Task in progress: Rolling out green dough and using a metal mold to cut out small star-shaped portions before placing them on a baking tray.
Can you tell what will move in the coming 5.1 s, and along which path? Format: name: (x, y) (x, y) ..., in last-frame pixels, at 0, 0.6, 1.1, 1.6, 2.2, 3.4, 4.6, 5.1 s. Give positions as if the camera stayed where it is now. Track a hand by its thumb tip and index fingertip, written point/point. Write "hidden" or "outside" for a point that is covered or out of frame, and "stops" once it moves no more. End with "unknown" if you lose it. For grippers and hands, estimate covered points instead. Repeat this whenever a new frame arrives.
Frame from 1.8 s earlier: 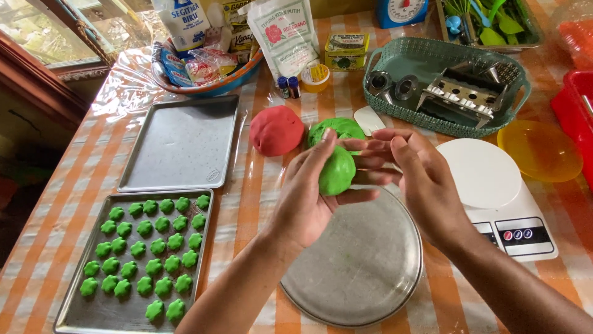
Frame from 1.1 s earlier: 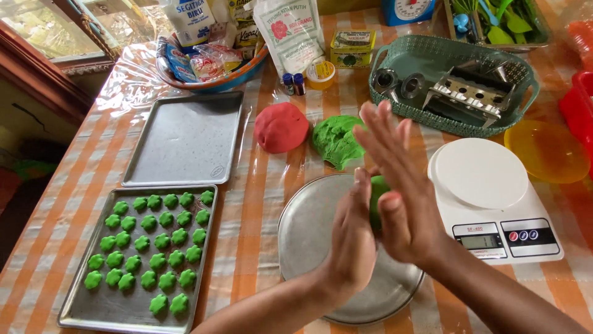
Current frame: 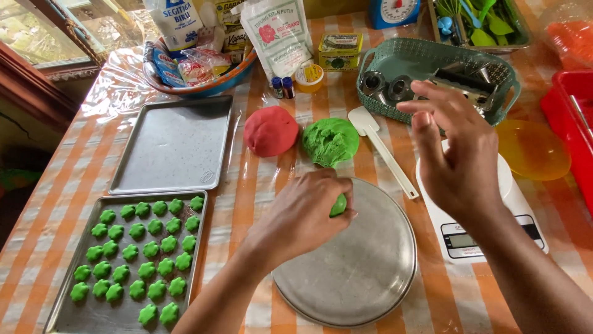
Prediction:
small green dough ball: (334, 204) (343, 224) (341, 241) (340, 238) (339, 236) (355, 285) (333, 235) (333, 235)
steel rolling pin: hidden hidden outside outside outside (536, 107) (387, 217) (334, 212)
left hand: (355, 219)/(349, 214) (342, 243)/(343, 216) (341, 253)/(335, 235) (379, 246)/(371, 217) (351, 239)/(343, 212) (345, 305)/(346, 273) (309, 226)/(320, 198) (282, 228)/(271, 217)
right hand: (417, 119)/(400, 111) (382, 139)/(382, 138) (390, 149)/(396, 145) outside (590, 126)/outside (521, 121)/(529, 124) (371, 234)/(356, 214) (375, 230)/(367, 208)

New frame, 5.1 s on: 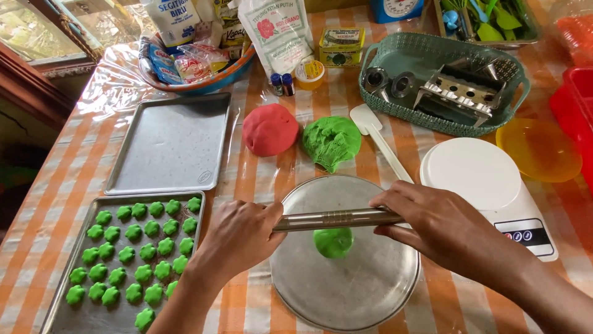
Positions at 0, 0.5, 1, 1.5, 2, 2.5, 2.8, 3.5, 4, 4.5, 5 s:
steel rolling pin: (335, 219) (336, 225) (334, 236) (335, 250) (337, 234) (335, 231) (333, 223) (335, 250) (337, 244) (338, 237) (338, 231)
left hand: (282, 232)/(270, 221) (304, 241)/(275, 239) (304, 252)/(295, 246) (309, 272)/(288, 251) (307, 244)/(299, 240) (298, 248)/(301, 233) (296, 235)/(298, 227) (299, 272)/(296, 253) (299, 252)/(300, 255) (305, 253)/(309, 240) (304, 242)/(302, 238)
right hand: (379, 236)/(370, 212) (374, 241)/(367, 223) (377, 244)/(366, 230) (393, 237)/(391, 247) (380, 240)/(383, 233) (383, 237)/(363, 214) (385, 230)/(364, 210) (386, 254)/(374, 243) (378, 258)/(377, 241) (379, 243)/(378, 237) (374, 238)/(373, 225)

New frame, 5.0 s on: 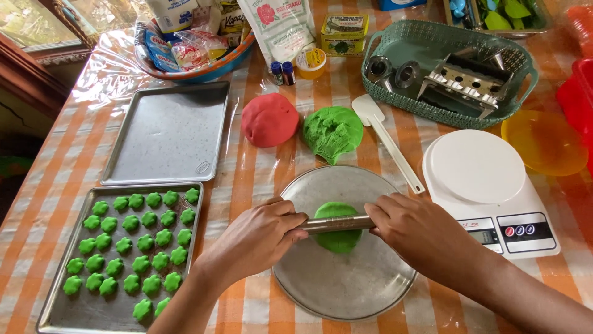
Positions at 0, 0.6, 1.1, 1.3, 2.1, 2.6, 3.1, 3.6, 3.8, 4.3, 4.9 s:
steel rolling pin: (340, 224) (340, 216) (338, 212) (338, 206) (341, 241) (341, 239) (342, 230) (342, 228) (342, 224) (343, 220) (346, 247)
left hand: (304, 234)/(302, 229) (304, 228)/(305, 213) (301, 229)/(301, 202) (300, 221)/(296, 208) (301, 255)/(301, 242) (303, 253)/(305, 233) (306, 243)/(307, 232) (309, 240)/(308, 226) (309, 236)/(309, 223) (303, 237)/(309, 216) (307, 266)/(304, 248)
right hand: (375, 231)/(374, 217) (378, 220)/(376, 215) (389, 217)/(368, 204) (387, 211)/(363, 192) (393, 242)/(366, 228) (384, 251)/(377, 229) (376, 241)/(371, 222) (376, 238)/(377, 229) (373, 232)/(372, 221) (386, 223)/(370, 207) (396, 254)/(392, 247)

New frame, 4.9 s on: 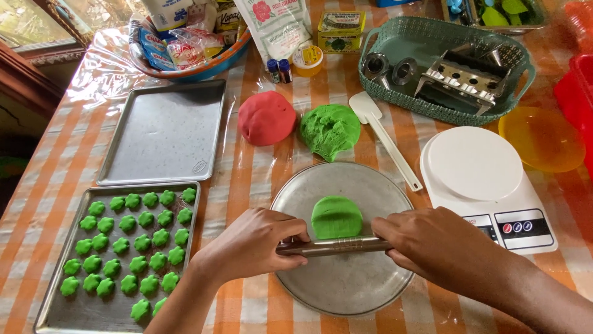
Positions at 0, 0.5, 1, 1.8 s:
steel rolling pin: (343, 246) (342, 238) (342, 230) (340, 222)
left hand: (304, 265)/(301, 247) (302, 252)/(302, 238) (305, 243)/(307, 222) (307, 238)/(307, 218)
right hand: (393, 252)/(389, 245) (381, 254)/(383, 236) (377, 239)/(386, 233) (382, 235)/(369, 205)

